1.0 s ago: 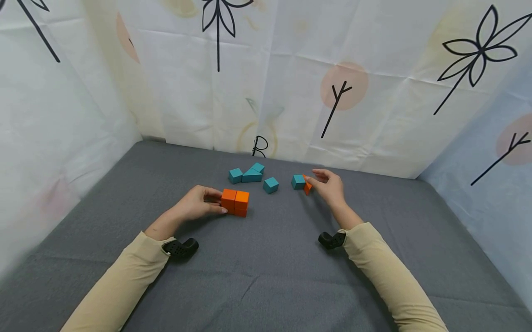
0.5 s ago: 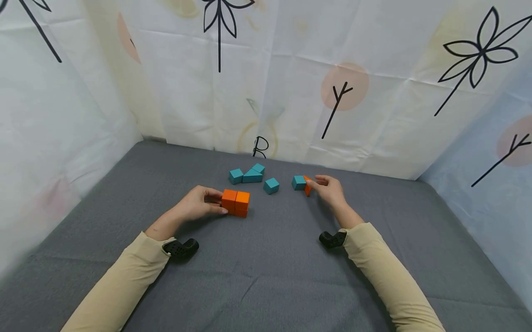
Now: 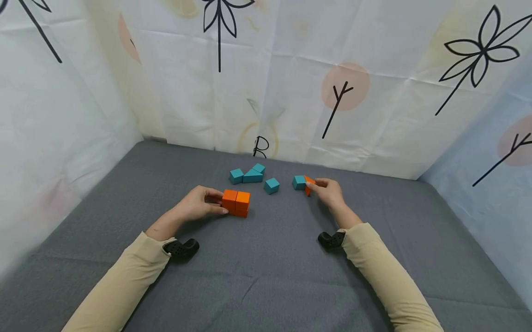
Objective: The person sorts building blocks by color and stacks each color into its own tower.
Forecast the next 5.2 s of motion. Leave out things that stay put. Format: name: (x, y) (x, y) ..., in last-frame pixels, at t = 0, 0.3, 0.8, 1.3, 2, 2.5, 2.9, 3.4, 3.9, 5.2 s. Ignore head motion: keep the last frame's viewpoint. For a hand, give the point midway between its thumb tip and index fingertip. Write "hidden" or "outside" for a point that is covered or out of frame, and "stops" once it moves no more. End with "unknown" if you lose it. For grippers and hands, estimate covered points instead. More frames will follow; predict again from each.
orange triangular block: (309, 186) (309, 186) (305, 184) (304, 187) (302, 181) (294, 182) (288, 183) (277, 183) (265, 185) (240, 190)
teal cube: (299, 183) (299, 183) (293, 184) (289, 186) stops
right hand: (310, 182) (311, 184) (306, 184) (304, 186) (302, 181) (294, 184) (286, 184) (275, 183) (263, 184) (238, 187)

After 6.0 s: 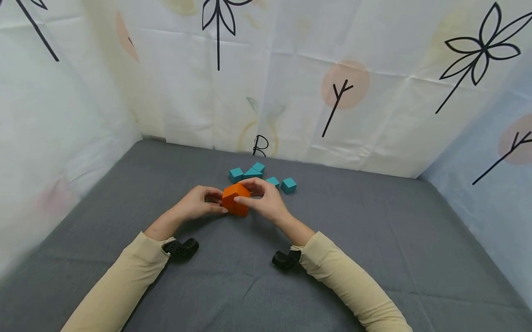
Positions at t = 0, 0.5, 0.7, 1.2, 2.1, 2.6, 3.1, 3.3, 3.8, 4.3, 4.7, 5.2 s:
teal cube: (236, 174) (236, 174) (236, 174) (236, 174) (236, 174) (236, 174) (235, 172) (235, 170) (240, 166) (254, 166) (266, 169) (281, 175)
left hand: (225, 204) (222, 205) (219, 202) (220, 178) (228, 173) (230, 175) (229, 173) (229, 171) (234, 166) (247, 165) (259, 169) (275, 175)
right hand: (236, 192) (241, 187) (245, 180) (248, 168) (238, 170) (235, 173) (234, 172) (235, 170) (240, 165) (253, 164) (265, 169) (281, 176)

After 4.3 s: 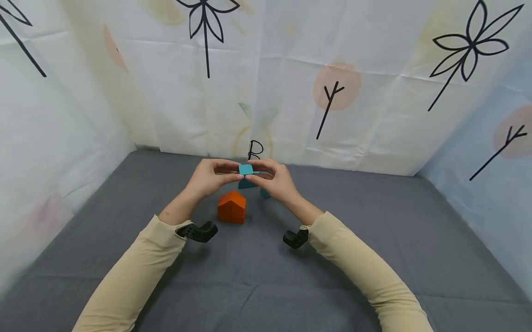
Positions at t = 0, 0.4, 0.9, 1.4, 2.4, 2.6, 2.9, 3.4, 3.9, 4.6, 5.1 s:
teal cube: (246, 172) (258, 174) (274, 180) (290, 187) (301, 201) (303, 202) (305, 205) stops
left hand: (240, 171) (252, 175) (268, 180) (284, 186) (296, 200) (298, 202) (300, 205) (301, 206) (301, 206) (295, 196) (287, 184)
right hand: (246, 170) (258, 174) (275, 181) (290, 188) (302, 201) (303, 203) (305, 205) stops

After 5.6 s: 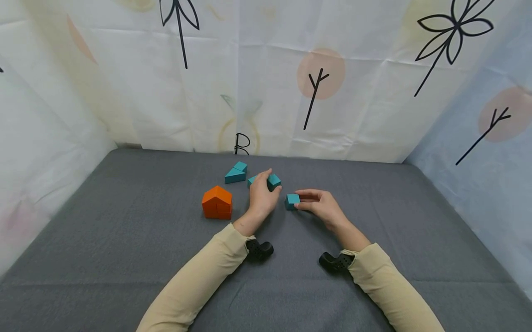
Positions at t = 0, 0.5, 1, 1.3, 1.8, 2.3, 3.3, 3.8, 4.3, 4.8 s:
teal cube: (274, 182) (278, 185) (279, 189) (277, 194) (278, 198) (281, 200) stops
left hand: (275, 178) (279, 183) (280, 187) (280, 192) (283, 198) (286, 200) (284, 186) (268, 176) (259, 177) (258, 186)

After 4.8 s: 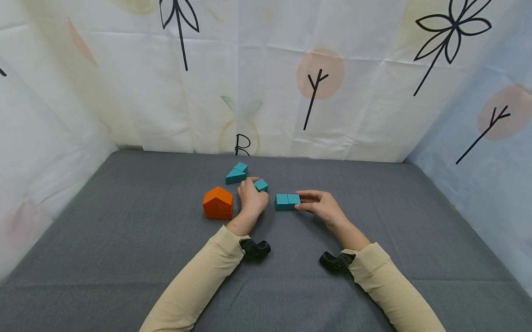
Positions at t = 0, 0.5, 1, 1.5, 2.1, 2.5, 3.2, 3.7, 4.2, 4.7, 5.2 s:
teal cube: (261, 185) (272, 183) (286, 184) (295, 190) stops
left hand: (259, 186) (272, 182) (287, 184) (295, 190) (296, 192) (297, 193) (286, 177) (271, 170) (260, 166) (251, 165) (247, 168)

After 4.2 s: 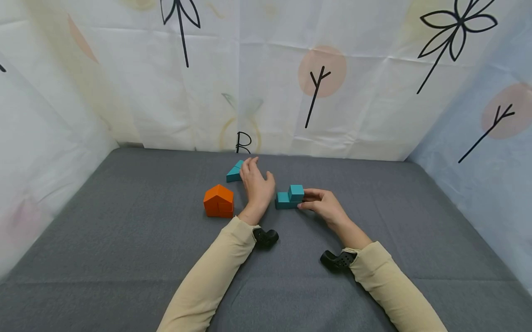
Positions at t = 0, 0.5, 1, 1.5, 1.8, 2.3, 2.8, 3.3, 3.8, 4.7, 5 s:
teal cube: (240, 164) (245, 166) (249, 168) (254, 169) (255, 172) (259, 172) (266, 170) (270, 173) (276, 179) (281, 190) (284, 192)
left hand: (261, 164) (252, 163) (249, 166) (252, 171) (252, 172) (256, 170) (265, 166) (271, 171) (276, 178) (282, 190) (285, 191)

